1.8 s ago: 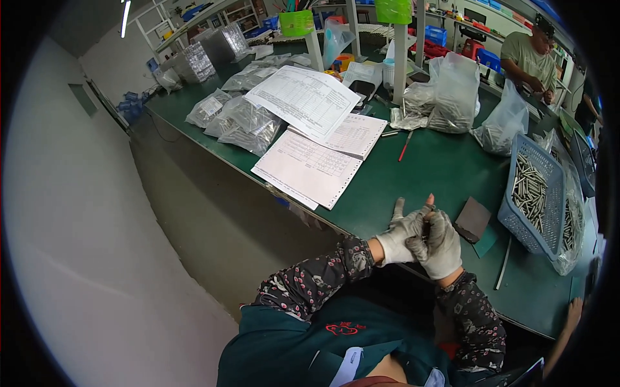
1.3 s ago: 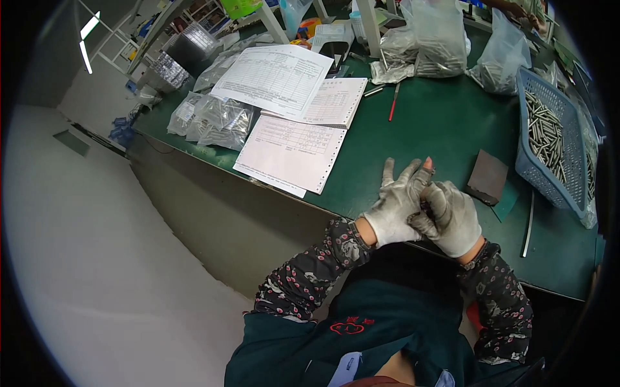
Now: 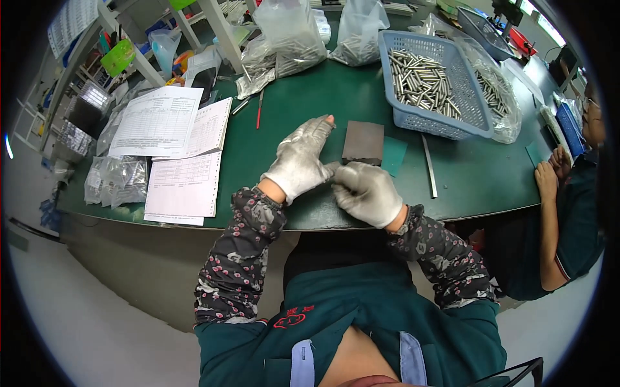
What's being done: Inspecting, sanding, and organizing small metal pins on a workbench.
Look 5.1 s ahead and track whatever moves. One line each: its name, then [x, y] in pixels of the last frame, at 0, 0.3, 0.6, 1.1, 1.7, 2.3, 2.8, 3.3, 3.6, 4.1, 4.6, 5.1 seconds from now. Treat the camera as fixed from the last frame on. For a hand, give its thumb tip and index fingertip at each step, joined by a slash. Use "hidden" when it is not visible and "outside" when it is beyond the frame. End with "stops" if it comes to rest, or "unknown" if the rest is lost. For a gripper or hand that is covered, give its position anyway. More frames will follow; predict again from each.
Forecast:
gray-brown sandpaper pad: [363, 142] [359, 145] [331, 165] hidden hidden hidden hidden [341, 179] [339, 183] [339, 169] [333, 166] [331, 165]
bundle of metal pins: [334, 176] [391, 148] [342, 144] hidden hidden hidden hidden hidden hidden [336, 151] [370, 137] [370, 134]
left hand: [338, 171]/[326, 119] [359, 168]/[341, 111] [332, 189]/[321, 143] [346, 195]/[325, 152] [332, 202]/[320, 149] [335, 201]/[316, 144] [340, 202]/[322, 149] [339, 201]/[321, 144] [341, 202]/[320, 145] [337, 197]/[320, 145] [331, 198]/[317, 144] [328, 198]/[315, 145]
right hand: [338, 189]/[337, 181] [389, 118]/[390, 120] [341, 126]/[344, 125] [320, 168]/[322, 161] [308, 167]/[314, 159] [321, 156]/[322, 152] [315, 165]/[320, 159] [320, 155]/[322, 151] [319, 159]/[323, 156] [330, 127]/[333, 128] [366, 112]/[365, 121] [369, 114]/[365, 119]

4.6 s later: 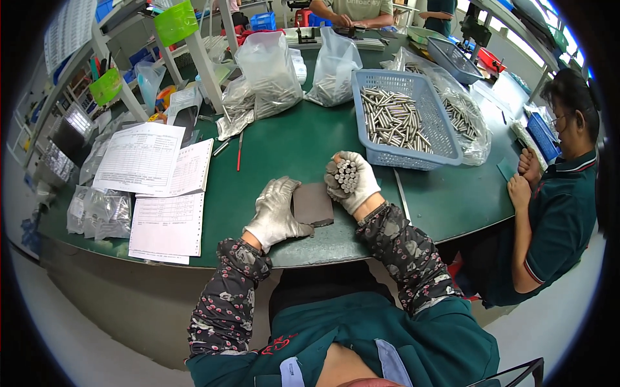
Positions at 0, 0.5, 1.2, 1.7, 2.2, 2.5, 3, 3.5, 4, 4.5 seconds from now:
gray-brown sandpaper pad: [312, 204] [310, 204] [304, 215] hidden hidden hidden [311, 204] stops
bundle of metal pins: [346, 175] [345, 172] hidden hidden hidden hidden [346, 178] [344, 178] [343, 176] [334, 177]
right hand: [341, 152]/[340, 160] [344, 153]/[341, 158] [302, 187]/[306, 188] [299, 201]/[305, 197] [294, 203]/[301, 199] [290, 200]/[296, 196] [345, 155]/[341, 162] [344, 155]/[342, 162] [345, 154]/[344, 161] [335, 151]/[334, 156]

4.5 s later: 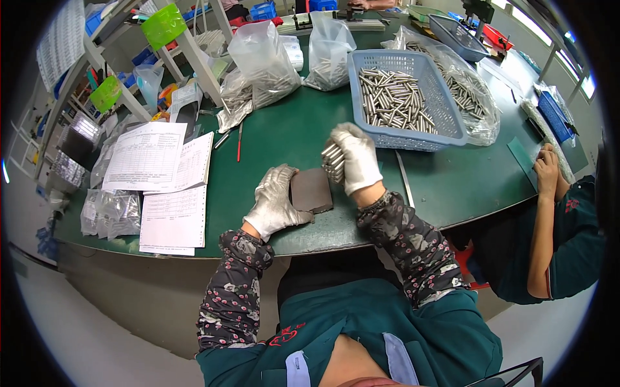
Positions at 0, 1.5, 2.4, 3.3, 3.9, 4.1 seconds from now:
gray-brown sandpaper pad: [311, 191] [322, 202] [308, 182] [304, 174] stops
bundle of metal pins: [334, 161] [348, 35] hidden hidden hidden hidden
left hand: [313, 217]/[297, 171] [330, 232]/[311, 186] [313, 216]/[290, 167] [317, 58]/[322, 39] [293, 45]/[295, 44] [293, 50]/[297, 46]
right hand: [334, 133]/[333, 139] [340, 17]/[349, 22] [351, 39]/[357, 38] [347, 33]/[358, 35] [354, 22]/[356, 22] [356, 20]/[360, 16]

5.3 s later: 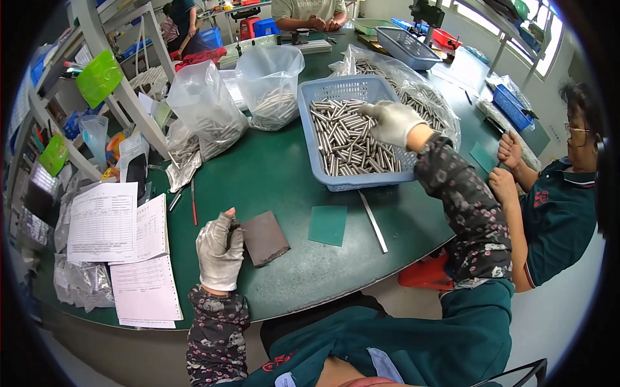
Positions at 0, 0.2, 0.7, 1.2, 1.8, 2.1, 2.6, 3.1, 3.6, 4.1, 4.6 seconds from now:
gray-brown sandpaper pad: [263, 239] [263, 239] [263, 239] [263, 239] [263, 239] [270, 236] [233, 218] [228, 217] stops
handful of metal pins: hidden hidden hidden hidden [364, 117] [365, 119] [338, 144] [276, 218] [280, 221] [285, 228] [287, 252]
left hand: [237, 230]/[234, 209] [239, 235]/[235, 213] [245, 239]/[241, 219] [245, 241]/[245, 220] [266, 252]/[250, 213] [278, 264]/[264, 212] [256, 221]/[217, 186] [274, 205]/[277, 197] [272, 208]/[276, 198] [276, 205]/[274, 194] [285, 247]/[285, 240]
right hand: [378, 129]/[362, 113] [367, 137]/[344, 113] [364, 148]/[356, 126] [364, 143]/[362, 133] [363, 124]/[360, 116] [363, 120]/[360, 109] [331, 142]/[317, 132] [263, 228]/[271, 217] [276, 233]/[281, 211] [284, 226]/[288, 214] [301, 247]/[296, 236]

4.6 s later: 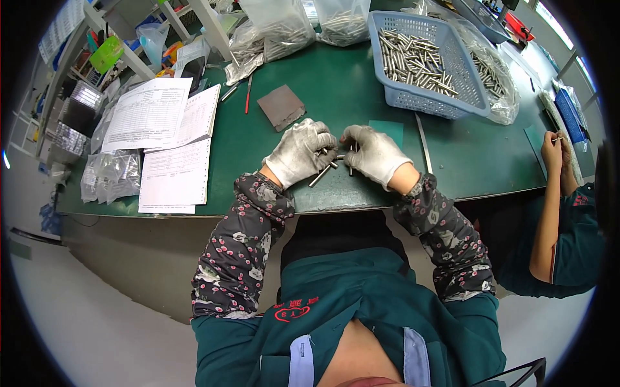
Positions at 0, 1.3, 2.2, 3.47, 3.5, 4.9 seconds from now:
handful of metal pins: [332, 161] [336, 171] [335, 172] [321, 169] [320, 168] [330, 178]
left hand: [331, 154]/[333, 147] [318, 172]/[331, 166] [324, 189]/[332, 170] [305, 195]/[300, 176] [305, 194]/[300, 177] [314, 178]/[314, 154]
right hand: [348, 158]/[344, 147] [367, 193]/[366, 171] [347, 210]/[356, 176] [338, 196]/[337, 164] [340, 199]/[338, 167] [341, 143]/[334, 133]

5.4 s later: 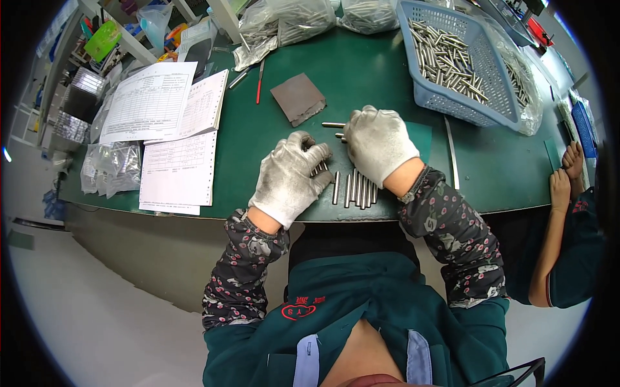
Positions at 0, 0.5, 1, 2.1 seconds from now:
handful of metal pins: [350, 184] [349, 187] [362, 189] [357, 187]
left hand: [325, 176]/[325, 153] [321, 208]/[328, 176] [344, 211]/[349, 168] [331, 148]/[339, 126]
right hand: [353, 137]/[357, 133] [396, 168]/[401, 167] [405, 191]/[396, 176] [382, 192]/[390, 155]

